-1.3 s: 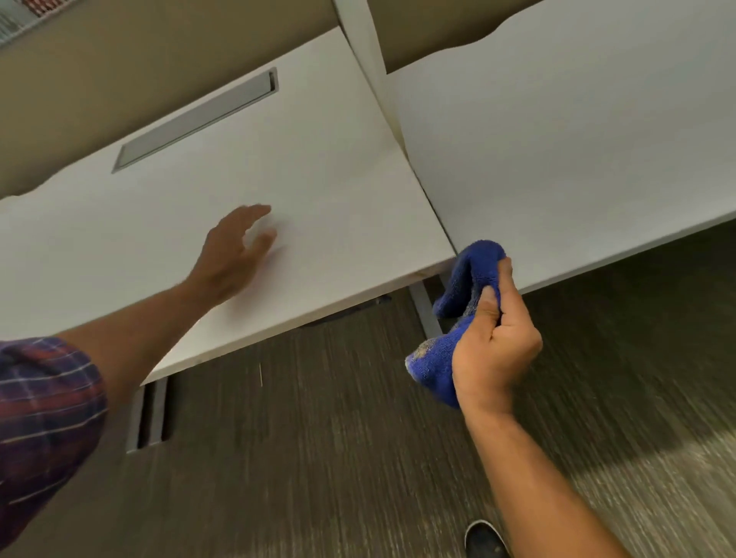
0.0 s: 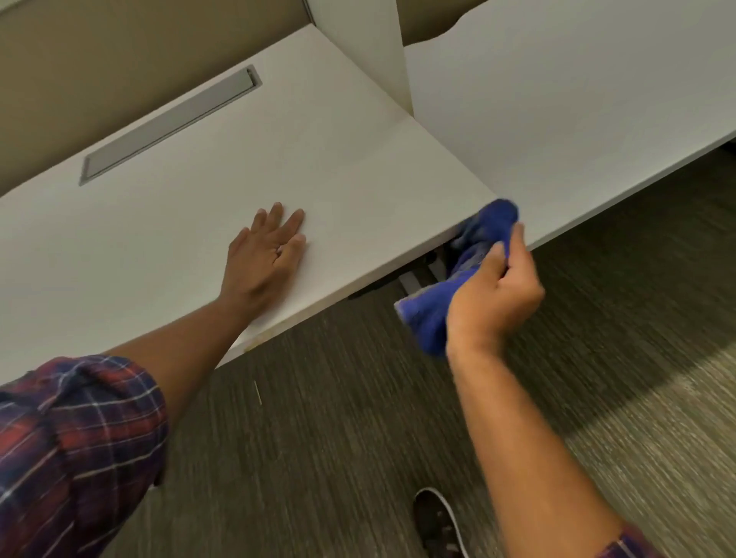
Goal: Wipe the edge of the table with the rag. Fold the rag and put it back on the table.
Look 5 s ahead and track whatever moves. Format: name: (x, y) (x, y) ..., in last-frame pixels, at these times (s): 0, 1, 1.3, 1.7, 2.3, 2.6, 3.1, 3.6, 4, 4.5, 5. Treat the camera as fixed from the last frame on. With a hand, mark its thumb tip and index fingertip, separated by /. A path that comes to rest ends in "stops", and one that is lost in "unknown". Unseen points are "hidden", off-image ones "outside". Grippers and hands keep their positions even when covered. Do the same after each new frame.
blue rag: (458, 280) (358, 332) (332, 322) (262, 347) (273, 384) (255, 359) (152, 423) (144, 408) (173, 328) (203, 230) (217, 161)
left hand: (295, 235)/(297, 209) (250, 237)/(258, 213) (188, 295)/(196, 264) (192, 294)/(196, 263) (180, 296)/(192, 264) (182, 295)/(193, 264) (179, 292)/(191, 263) (173, 293)/(188, 265) (170, 291)/(187, 263) (164, 288)/(189, 263) (164, 82)/(195, 108)
right hand: (497, 251)/(514, 229) (380, 314)/(402, 289) (350, 305)/(372, 281) (274, 337)/(298, 313) (297, 367)/(323, 342) (277, 345)/(296, 320) (171, 406)/(189, 372) (183, 366)/(165, 345) (193, 282)/(191, 263) (220, 174)/(211, 165) (215, 112)/(219, 121)

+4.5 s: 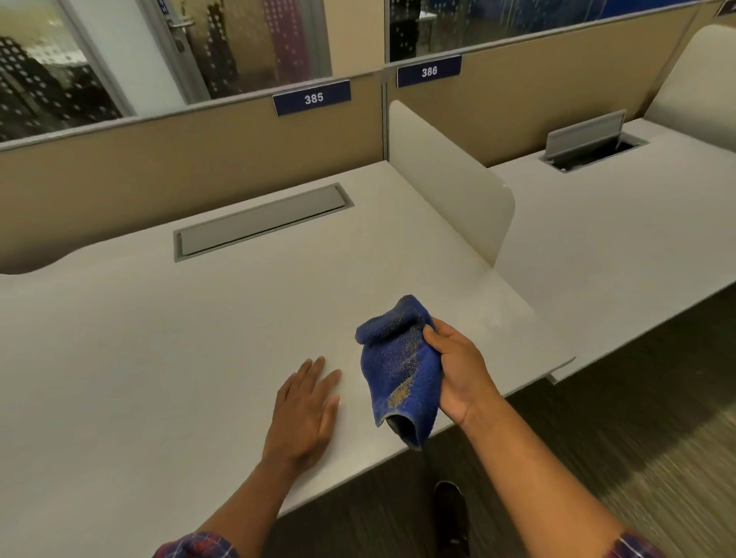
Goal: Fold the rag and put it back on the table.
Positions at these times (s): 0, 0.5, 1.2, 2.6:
blue rag: (401, 366) (417, 316) (365, 263) (368, 201)
left hand: (330, 397)/(335, 371) (394, 261)/(401, 274) (329, 222)/(336, 235) (336, 217)/(337, 210)
right hand: (423, 329)/(410, 317) (412, 278)/(402, 278) (404, 260)/(387, 267) (393, 188)/(391, 185)

